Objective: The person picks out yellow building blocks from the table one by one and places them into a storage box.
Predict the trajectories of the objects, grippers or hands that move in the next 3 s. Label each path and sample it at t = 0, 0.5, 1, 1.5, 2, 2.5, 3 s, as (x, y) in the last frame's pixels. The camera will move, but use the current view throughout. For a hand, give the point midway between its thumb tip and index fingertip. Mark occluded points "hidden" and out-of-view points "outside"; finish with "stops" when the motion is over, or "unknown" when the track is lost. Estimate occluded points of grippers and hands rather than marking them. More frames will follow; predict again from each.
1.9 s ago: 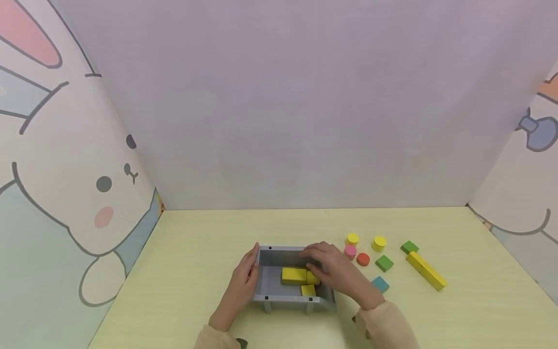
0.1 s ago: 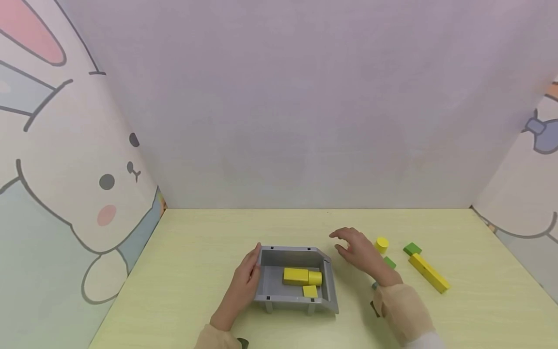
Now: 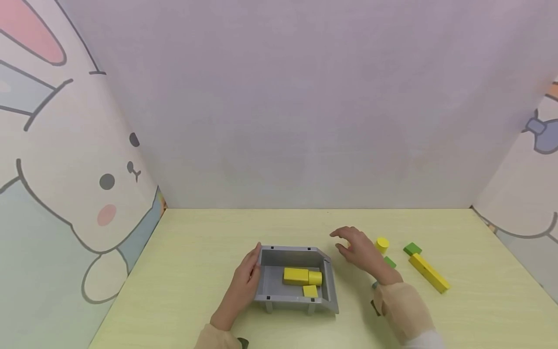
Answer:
right hand: (338, 240) (344, 237) (350, 237) stops

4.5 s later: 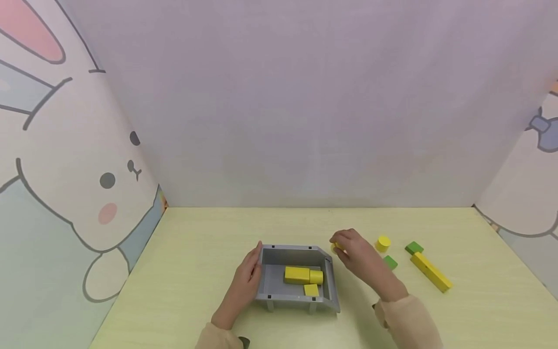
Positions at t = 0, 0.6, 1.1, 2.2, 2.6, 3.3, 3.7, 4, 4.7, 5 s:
yellow cylinder block: (336, 246) (325, 257) (311, 270) (297, 284) stops
right hand: (338, 246) (328, 256) (315, 269) (298, 283) (297, 286) (297, 286) (297, 286) (297, 284) (306, 272) (315, 267)

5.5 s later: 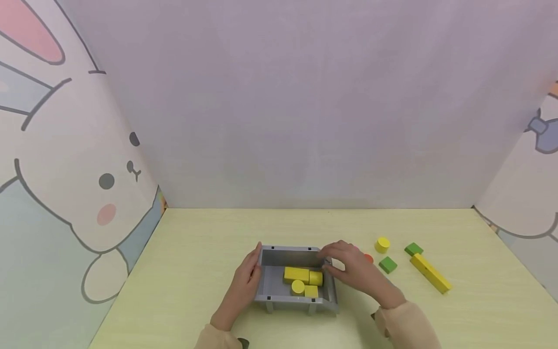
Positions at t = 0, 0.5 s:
right hand: (327, 262) (343, 253)

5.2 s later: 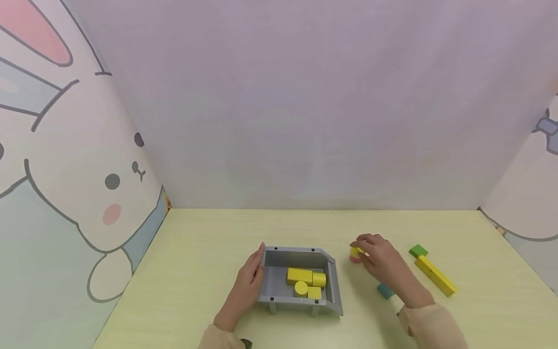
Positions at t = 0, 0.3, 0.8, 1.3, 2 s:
yellow cylinder block: (357, 251) (348, 256) (333, 264) (320, 275) (314, 289)
right hand: (359, 249) (351, 254) (338, 263) (324, 275) (318, 288)

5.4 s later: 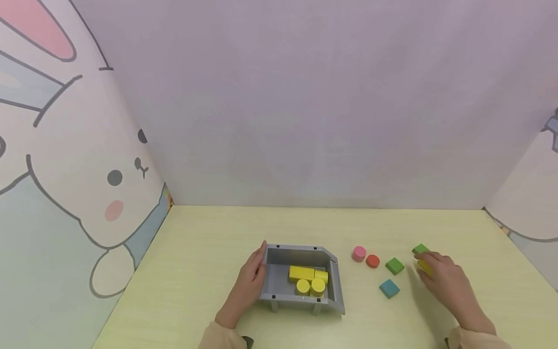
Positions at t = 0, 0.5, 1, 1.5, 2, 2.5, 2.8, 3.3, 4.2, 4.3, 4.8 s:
long yellow bar block: (425, 267) (425, 267) (435, 272) (436, 271) (432, 270) (419, 266) (409, 265) (391, 266) (353, 270) (348, 271) (326, 275)
right hand: (419, 263) (433, 268) (438, 269) (437, 270) (436, 267) (423, 263) (414, 260) (396, 263) (359, 266) (354, 267) (333, 274)

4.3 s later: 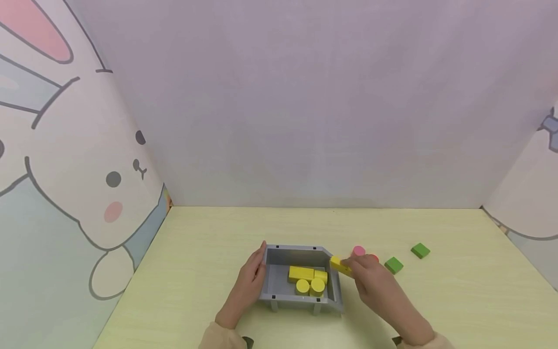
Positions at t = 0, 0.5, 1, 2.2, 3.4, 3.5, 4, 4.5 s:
long yellow bar block: (347, 269) (325, 274) (308, 281) (294, 287) (293, 291) (293, 291) hidden hidden
right hand: (353, 266) (333, 273) (315, 279) (299, 284) (295, 288) (296, 289) (297, 288) (296, 282)

